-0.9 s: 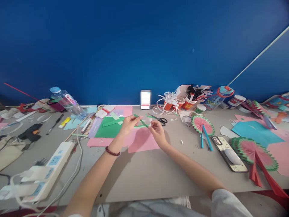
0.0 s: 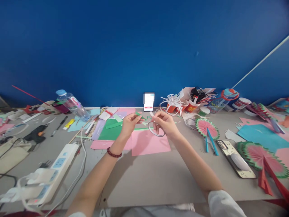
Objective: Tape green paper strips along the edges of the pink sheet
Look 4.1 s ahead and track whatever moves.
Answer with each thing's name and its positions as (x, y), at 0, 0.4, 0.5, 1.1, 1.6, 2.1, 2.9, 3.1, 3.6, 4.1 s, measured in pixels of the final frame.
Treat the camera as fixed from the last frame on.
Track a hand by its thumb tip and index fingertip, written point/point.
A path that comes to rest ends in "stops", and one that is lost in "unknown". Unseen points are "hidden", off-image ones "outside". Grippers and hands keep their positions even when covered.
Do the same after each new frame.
green paper strip: (140, 116) (146, 118) (146, 119) (148, 121) stops
roll of white double-sided tape: (157, 128) (156, 134) (155, 134) (157, 133) stops
left hand: (142, 115)/(141, 115) (145, 117)/(144, 119) (146, 119)/(145, 121) (147, 123)/(149, 127) (148, 123)/(149, 128) stops
right hand: (153, 116)/(156, 119) (149, 126)/(151, 128) (149, 125)/(151, 127) (150, 123)/(152, 126) stops

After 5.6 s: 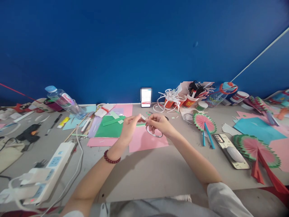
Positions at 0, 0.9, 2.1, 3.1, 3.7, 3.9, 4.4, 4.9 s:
roll of white double-sided tape: (154, 130) (154, 127) (153, 125) (154, 124) (154, 123) (154, 123) (153, 128) (153, 126)
left hand: (141, 115)/(144, 121) (143, 114)/(144, 118) (143, 114)/(144, 117) (145, 117)/(145, 119) (146, 119)/(146, 120) stops

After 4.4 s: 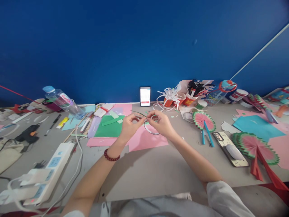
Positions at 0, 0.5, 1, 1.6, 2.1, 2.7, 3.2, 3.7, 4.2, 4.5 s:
left hand: (145, 118)/(145, 119) (145, 119)/(145, 120) (145, 117)/(144, 121) (145, 117)/(142, 123) (137, 111)/(137, 115) (140, 114)/(140, 117) (143, 115)/(144, 120) stops
right hand: (148, 118)/(148, 118) (148, 119)/(148, 120) (149, 119)/(147, 122) (149, 119)/(146, 121) (148, 121)/(147, 120) (146, 119)/(146, 119) (146, 122)/(146, 112) (147, 120)/(149, 113) stops

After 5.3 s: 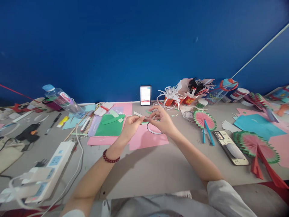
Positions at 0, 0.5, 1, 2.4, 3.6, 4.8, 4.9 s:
green paper strip: (144, 117) (144, 116) (142, 115) (142, 114) (140, 113) stops
left hand: (146, 116)/(147, 121) (146, 116)/(145, 118) (143, 113)/(143, 117) stops
right hand: (148, 119)/(150, 111) (148, 119)/(150, 113) (148, 118)/(148, 113) (148, 117)/(148, 113) (148, 118)/(148, 113) (148, 118)/(147, 114) (147, 118)/(146, 116)

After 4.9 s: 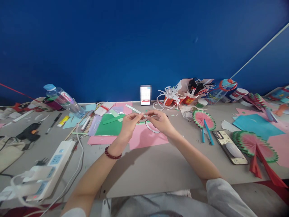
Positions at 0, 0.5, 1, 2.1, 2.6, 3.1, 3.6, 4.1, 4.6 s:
green paper strip: (139, 112) (138, 112) (138, 110) (138, 110) (135, 111) (135, 110) (136, 109) (132, 109) (132, 108)
roll of white double-sided tape: (153, 126) (153, 127) (153, 126) (154, 125) (152, 123) (152, 123) (152, 123) (152, 120) (147, 124)

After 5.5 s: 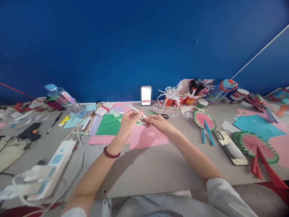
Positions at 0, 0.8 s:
green paper strip: (136, 110) (139, 115)

